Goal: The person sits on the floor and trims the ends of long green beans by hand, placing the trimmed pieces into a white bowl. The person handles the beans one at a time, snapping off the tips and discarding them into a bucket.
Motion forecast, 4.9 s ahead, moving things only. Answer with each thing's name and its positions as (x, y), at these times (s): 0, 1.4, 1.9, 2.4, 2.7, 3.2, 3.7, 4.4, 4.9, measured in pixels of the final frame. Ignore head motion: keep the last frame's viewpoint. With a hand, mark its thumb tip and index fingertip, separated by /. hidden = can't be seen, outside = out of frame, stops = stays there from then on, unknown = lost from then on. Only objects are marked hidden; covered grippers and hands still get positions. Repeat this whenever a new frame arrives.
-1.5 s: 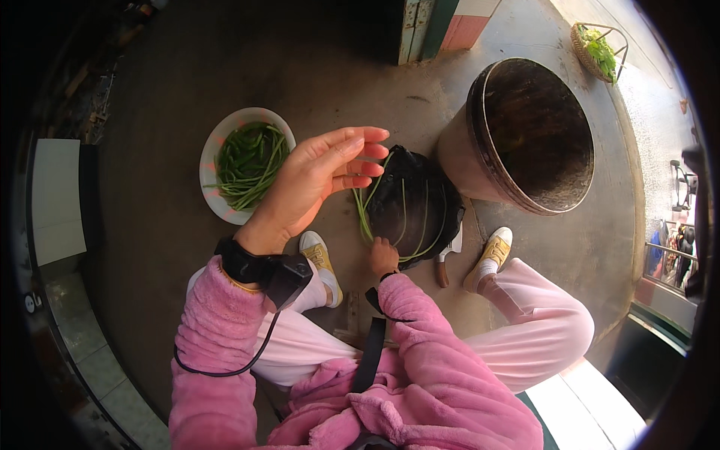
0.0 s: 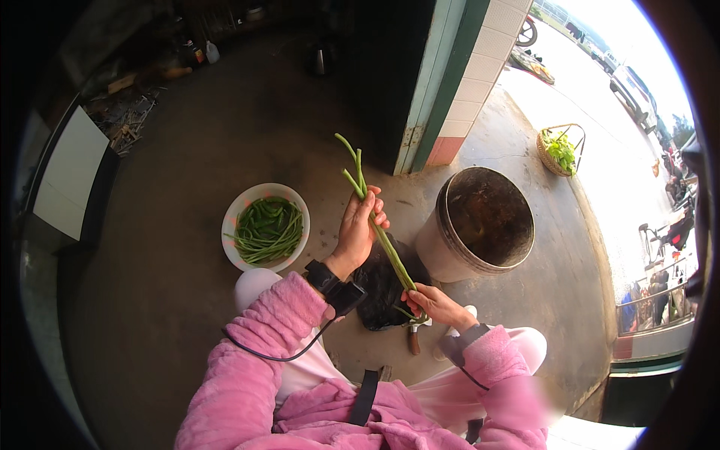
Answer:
bunch of long green beans: (377, 227) (405, 249) (426, 270) (390, 254) (386, 247) (386, 247) (373, 241) (368, 231) (366, 233)
left hand: (372, 194)/(380, 193) (413, 251)/(420, 255) (427, 282)/(424, 288) (387, 223)/(391, 234) (378, 218)/(384, 227) (376, 217)/(380, 227) (359, 201)/(362, 210) (349, 193)/(352, 202) (348, 195)/(352, 203)
right hand: (410, 291)/(405, 300) (454, 242)/(450, 247) (461, 230)/(447, 230) (426, 283)/(421, 286) (426, 281)/(424, 279) (426, 281)/(428, 280) (448, 270)/(438, 269) (461, 268)/(456, 274) (428, 278)/(413, 283)

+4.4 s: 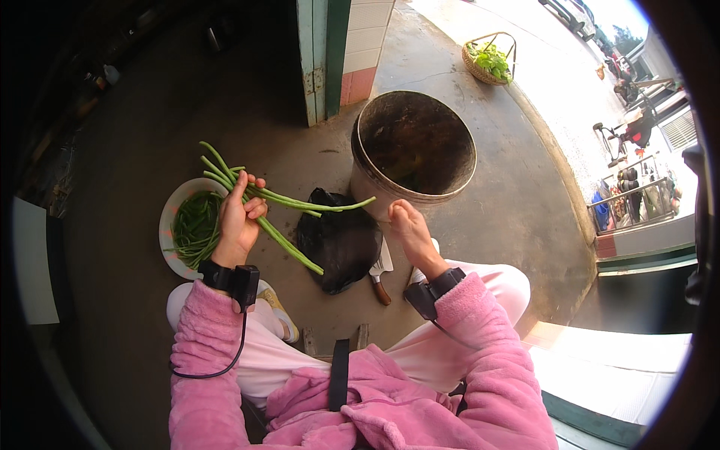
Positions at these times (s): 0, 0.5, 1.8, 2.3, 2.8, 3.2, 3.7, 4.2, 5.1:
bunch of long green beans: (270, 205) (269, 207) (143, 182) (209, 245) stops
black plastic bag: (339, 240) (339, 240) (339, 240) (339, 240) (339, 240) (339, 240) (295, 250) (296, 243) (280, 198)
cleaver with wooden handle: (379, 268) (379, 268) (379, 268) (394, 275) (389, 274) (392, 264) (317, 259) (317, 254) (275, 128)
left hand: (240, 170)/(247, 178) (240, 171)/(248, 178) (151, 173)/(156, 174) (223, 250)/(212, 224) (217, 253)/(207, 228) (211, 235)/(206, 220) (282, 232)/(267, 217) (295, 257)/(285, 253) (245, 202)/(233, 161)
right hand: (395, 210)/(392, 218) (357, 233)/(344, 242) (351, 225)/(347, 224) (388, 286)/(396, 278) (374, 285)/(388, 282) (386, 284)/(395, 277) (332, 280)/(334, 279) (333, 277)/(336, 277) (292, 194)/(294, 171)

